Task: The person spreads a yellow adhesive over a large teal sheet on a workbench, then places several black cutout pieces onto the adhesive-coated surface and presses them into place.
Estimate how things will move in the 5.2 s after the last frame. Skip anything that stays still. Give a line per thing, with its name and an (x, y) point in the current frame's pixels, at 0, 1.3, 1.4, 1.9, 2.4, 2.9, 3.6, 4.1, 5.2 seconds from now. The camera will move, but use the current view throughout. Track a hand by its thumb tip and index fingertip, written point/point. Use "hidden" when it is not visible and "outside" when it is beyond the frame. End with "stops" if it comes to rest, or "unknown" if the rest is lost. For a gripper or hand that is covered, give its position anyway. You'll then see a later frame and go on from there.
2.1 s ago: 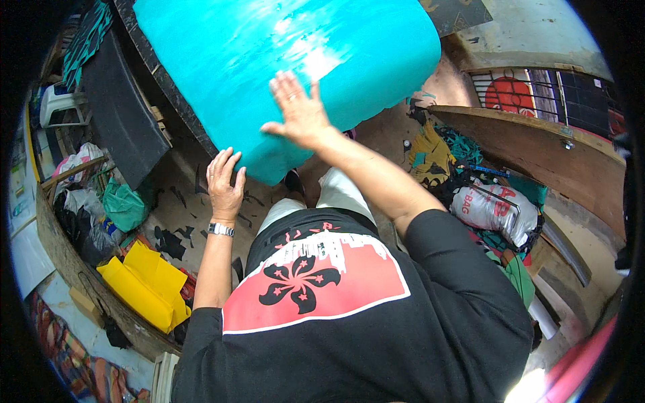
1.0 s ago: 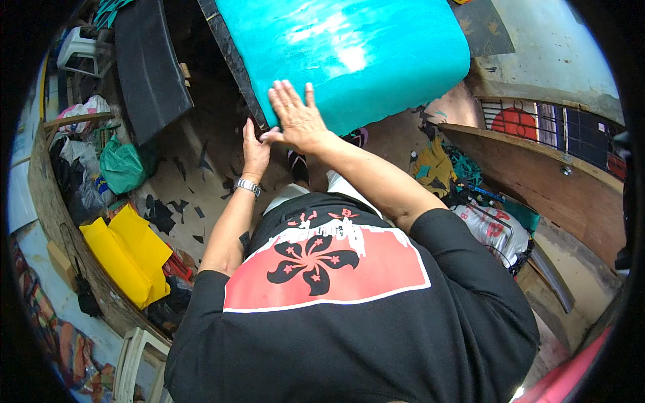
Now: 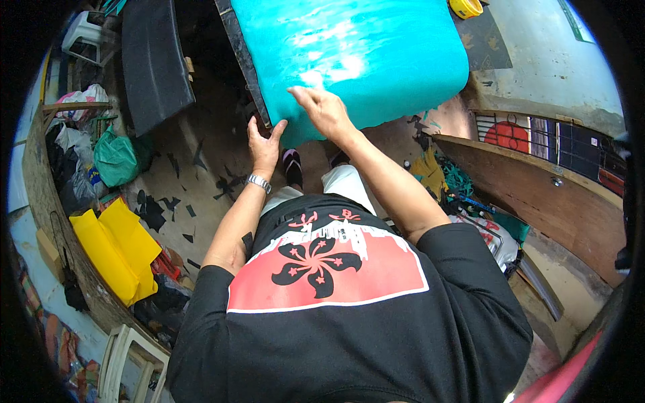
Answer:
left hand: (284, 122)/(254, 116) (274, 127)/(243, 114) (280, 127)/(251, 109) (378, 117)/(389, 101) (381, 108)/(389, 94) (381, 106)/(387, 92) (384, 107)/(389, 94) (274, 108)/(276, 98) (259, 87)/(265, 76)
right hand: (294, 99)/(291, 94) (325, 111)/(334, 76) (360, 92)/(371, 67) (460, 14)/(470, 12) outside/(461, 7) (452, 7)/(452, 21) (424, 81)/(434, 54) (356, 103)/(376, 70) (312, 121)/(297, 92)

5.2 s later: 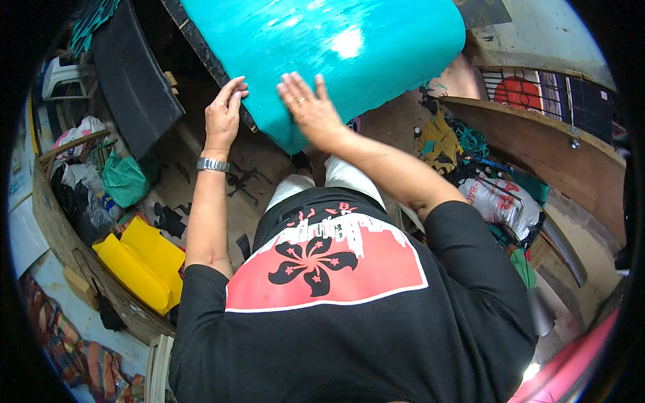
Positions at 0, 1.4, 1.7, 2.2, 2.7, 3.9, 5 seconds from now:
left hand: (238, 91)/(242, 78) (243, 96)/(233, 86) (227, 94)/(219, 86) (187, 166)/(186, 159) (167, 67)/(172, 59) outside outside
right hand: (302, 111)/(280, 85) outside (389, 2)/outside (300, 48)/outside (355, 20)/(417, 8) (338, 16)/(362, 5) (301, 30)/(298, 29)

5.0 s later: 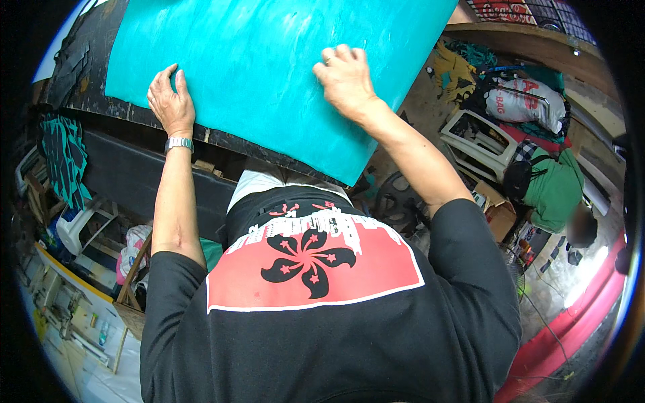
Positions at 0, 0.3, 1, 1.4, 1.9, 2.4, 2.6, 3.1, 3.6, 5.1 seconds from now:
large teal sheet: (272, 65) (272, 65) (272, 65) (272, 65) (272, 65) (272, 65) (272, 65) (272, 65) (272, 65) (292, 24)
yellow adhesive tub: outside outside outside outside outside outside outside outside (107, 71) (91, 61)
left hand: (183, 72)/(174, 65) (185, 70)/(174, 64) (190, 69)/(177, 66) (187, 74)/(175, 69) (186, 85)/(162, 75) (166, 110)/(167, 93) (135, 107)/(138, 97) (136, 56)/(116, 18) (111, 92)/(84, 68) outside
right hand: (328, 76)/(323, 74) (342, 95)/(322, 74) (326, 127)/(305, 104) (323, 127)/(301, 103) outside outside outside outside (102, 93)/(94, 31) (184, 118)/(195, 82)

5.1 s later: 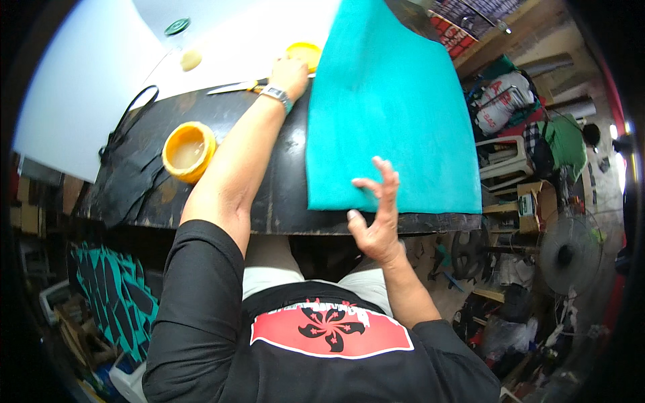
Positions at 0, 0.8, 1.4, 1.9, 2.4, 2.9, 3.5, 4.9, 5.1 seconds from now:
large teal sheet: (388, 121) (392, 126) (392, 126) (392, 126) (392, 126) (392, 126) (404, 166) (407, 190) (405, 187)
round yellow lid: (303, 55) (166, 147) (197, 128) (199, 124) (192, 136) stops
left hand: (301, 73)/(301, 70) (152, 126)/(154, 115) (187, 103)/(194, 105) (219, 131)/(205, 101) (196, 136)/(154, 104) (316, 226)/(317, 202) (315, 210)/(307, 187) (283, 237)/(279, 225) (279, 234)/(275, 223)
right hand: (352, 216)/(384, 166) (348, 193)/(373, 162) (343, 193)/(366, 163) (338, 197)/(359, 166) (328, 192)/(368, 161) (410, 196)/(455, 185) (459, 248)/(476, 226) (376, 228)/(371, 193) (383, 225)/(376, 187)

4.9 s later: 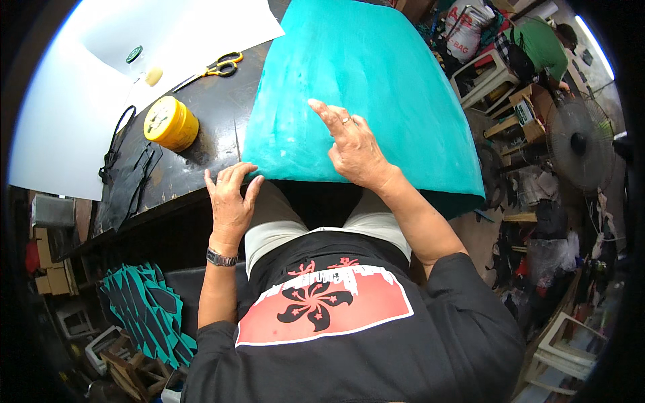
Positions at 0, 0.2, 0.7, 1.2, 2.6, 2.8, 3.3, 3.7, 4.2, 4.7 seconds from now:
large teal sheet: (363, 101) (357, 97) (349, 108) stops
yellow adhesive tub: (171, 125) (171, 125) (171, 125) (160, 111) (154, 111) stops
round yellow lid: (160, 118) (160, 118) (160, 118) (149, 103) (144, 103) stops
black stitched cutout piece: hidden hidden hidden hidden (124, 191) (125, 198) (112, 143) (252, 99) (322, 100) (299, 129)
left hand: (260, 180)/(253, 170) (254, 176)/(248, 168) (193, 165)/(162, 157) (159, 139)/(136, 123) (127, 197)/(116, 190) (135, 193)/(105, 190) (122, 196)/(121, 185) (231, 159)/(229, 144) (251, 131)/(246, 114) (252, 129)/(245, 113)
right hand: (342, 142)/(314, 103) (349, 137)/(318, 98) (260, 126)/(244, 65) (158, 103)/(187, 62) (127, 185)/(97, 181) (125, 175)/(95, 178) (123, 92)/(84, 78) (289, 67)/(262, 14) (352, 81)/(350, 30) (334, 114)/(325, 80)

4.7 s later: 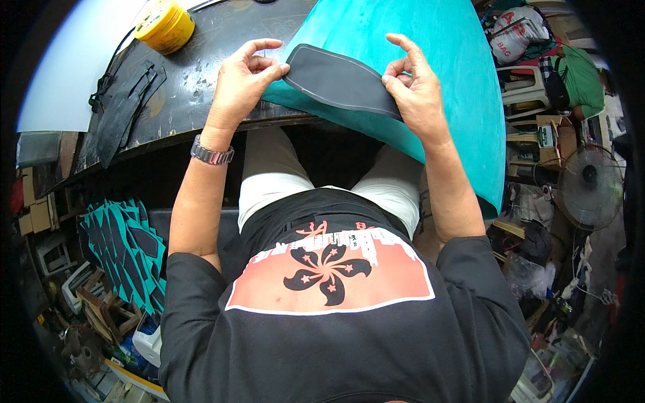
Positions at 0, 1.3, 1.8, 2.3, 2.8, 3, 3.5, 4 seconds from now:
black stitched cutout piece: (341, 81) (319, 83) (317, 81) (329, 82) stops
black stitched cutout piece: hidden hidden hidden hidden hidden hidden (133, 95) (89, 136)
left hand: (285, 68)/(280, 48) (273, 75)/(266, 53) (273, 74)/(267, 45) (286, 94)/(293, 69) (294, 91)/(301, 59) (219, 94)/(214, 65) (142, 107)/(135, 100) (73, 139)/(77, 136)
right hand: (388, 79)/(390, 38) (362, 84)/(351, 52) (365, 92)/(352, 39) (251, 44)/(282, 5) (324, 59)/(359, 16) (304, 40)/outside (151, 88)/(122, 63) (151, 82)/(119, 62)

